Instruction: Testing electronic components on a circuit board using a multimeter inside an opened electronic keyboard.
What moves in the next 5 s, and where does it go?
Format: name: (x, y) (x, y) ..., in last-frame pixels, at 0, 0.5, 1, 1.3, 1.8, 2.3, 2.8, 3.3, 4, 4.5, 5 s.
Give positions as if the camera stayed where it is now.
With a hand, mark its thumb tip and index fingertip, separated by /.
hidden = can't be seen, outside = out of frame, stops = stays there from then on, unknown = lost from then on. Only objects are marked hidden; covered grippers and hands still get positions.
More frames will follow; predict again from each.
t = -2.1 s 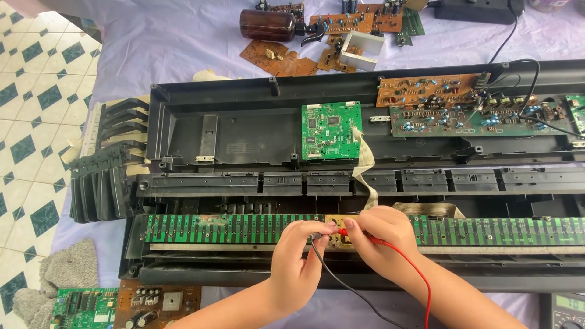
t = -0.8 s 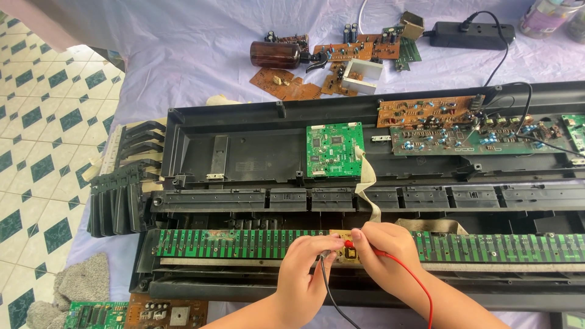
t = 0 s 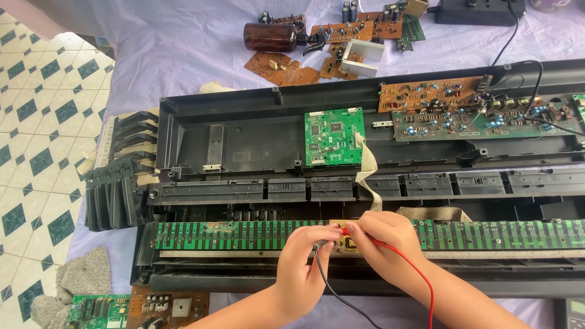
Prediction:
red multimeter probe: (355, 235) (356, 234) (359, 236) (369, 237) (370, 239) (369, 237) (378, 239) (376, 235) (378, 238) (377, 237) (382, 244)
right hand: (352, 224)/(360, 239) (349, 226)/(335, 223) (360, 223)/(378, 242) (381, 222)/(382, 246) (379, 220)/(387, 247) (376, 223)/(385, 246) (398, 223)/(391, 248) (386, 216)/(388, 241) (389, 217)/(390, 243) (387, 218)/(390, 243) (374, 230)/(383, 246)

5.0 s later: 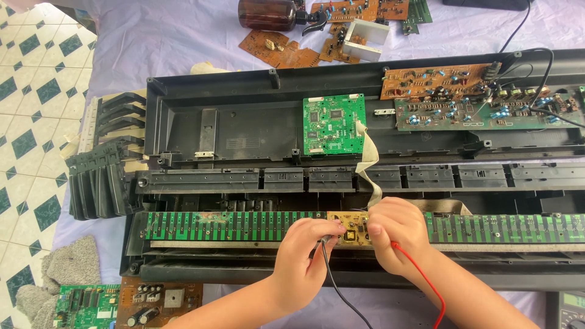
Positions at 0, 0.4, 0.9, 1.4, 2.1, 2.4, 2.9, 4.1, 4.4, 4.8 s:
red multimeter probe: (384, 239) (379, 228) (382, 221) (380, 228) (381, 228) (380, 227) (379, 229) (377, 230) (377, 228) (381, 232)
right hand: (377, 225)/(384, 241) (381, 205)/(392, 231) (390, 187)/(395, 220) (391, 204)/(398, 234) (392, 202)/(399, 231) (393, 205)/(397, 233) (395, 212)/(393, 236) (386, 213)/(388, 237) (389, 213)/(388, 236) (391, 207)/(395, 237)

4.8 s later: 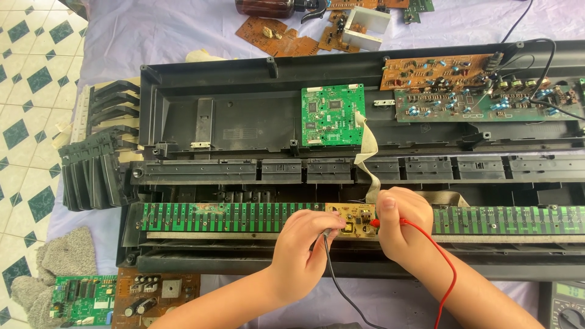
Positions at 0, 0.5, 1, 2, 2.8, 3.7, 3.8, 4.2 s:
red multimeter probe: (380, 223) (379, 221) (377, 219) (378, 223) (383, 222) (395, 222) stops
right hand: (390, 198)/(393, 228) (394, 201)/(393, 228) (392, 201)/(390, 227) (391, 199)/(391, 229) (399, 193)/(397, 224) (376, 207)/(403, 221) (378, 206)/(403, 222) (375, 216)/(401, 224)

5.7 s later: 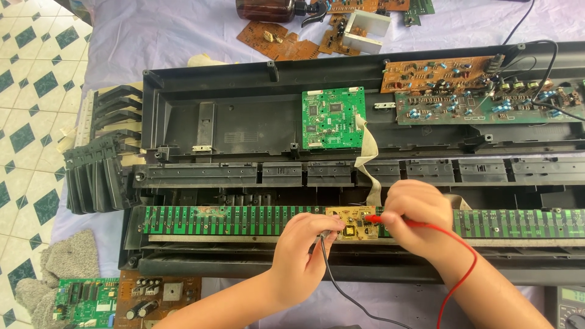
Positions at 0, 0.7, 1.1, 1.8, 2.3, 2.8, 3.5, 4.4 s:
red multimeter probe: (382, 219) (370, 224) (369, 220) (373, 215) (371, 225) stops
black multimeter probe: (324, 234) (324, 235) (325, 234) (324, 234) (323, 233) (324, 233) (356, 283) (370, 296)
left hand: (330, 232)/(341, 229) (330, 232)/(341, 229) (330, 232)/(341, 229) (330, 231)/(340, 228) (329, 231)/(340, 227) (330, 231)/(341, 227) (364, 272)/(370, 275) (372, 280)/(371, 282)
right hand: (386, 211)/(398, 222) (363, 229)/(384, 229) (359, 222)/(377, 224) (371, 207)/(391, 223) (363, 217)/(386, 229) (360, 218)/(383, 229) (363, 218)/(386, 229) (364, 216)/(389, 229)

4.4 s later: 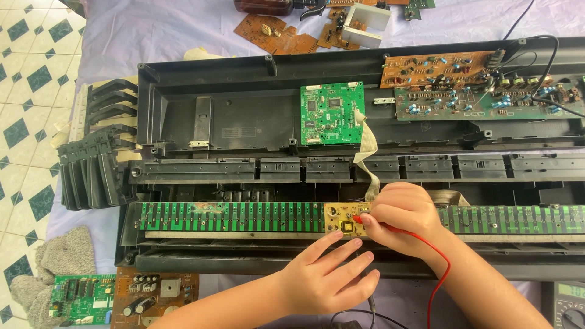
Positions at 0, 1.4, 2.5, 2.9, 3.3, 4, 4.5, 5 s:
red multimeter probe: (368, 222) (374, 232) (389, 226) (386, 224) (386, 223) (385, 220) (379, 224) (374, 222)
right hand: (363, 213)/(387, 225) (364, 223)/(392, 232) (373, 212)/(396, 229) (383, 210)/(401, 226) (386, 206)/(403, 224) (388, 206)/(401, 224) (380, 211)/(393, 227) (376, 217)/(389, 228)

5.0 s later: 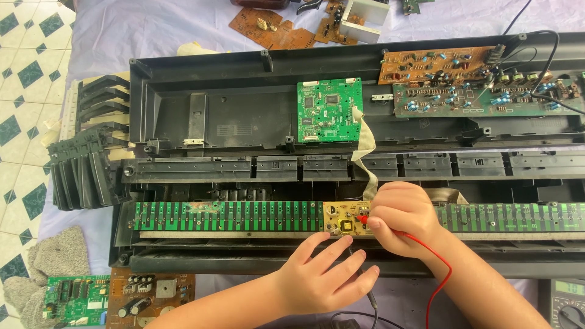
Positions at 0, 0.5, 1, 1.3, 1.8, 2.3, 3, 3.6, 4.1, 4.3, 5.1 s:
black multimeter probe: (369, 292) (369, 291) (370, 292) (355, 286) (304, 231) (313, 232) (316, 232) (323, 236) (324, 236) (319, 238) (325, 236)
left hand: (369, 272)/(370, 273) (371, 272)/(371, 272) (371, 273)/(370, 273) (365, 293)/(368, 291) (319, 222)/(328, 220) (326, 225)/(333, 219) (325, 230)/(333, 222) (334, 234)/(339, 227) (332, 233)/(341, 227) (327, 233)/(335, 228) (334, 236)/(339, 228)

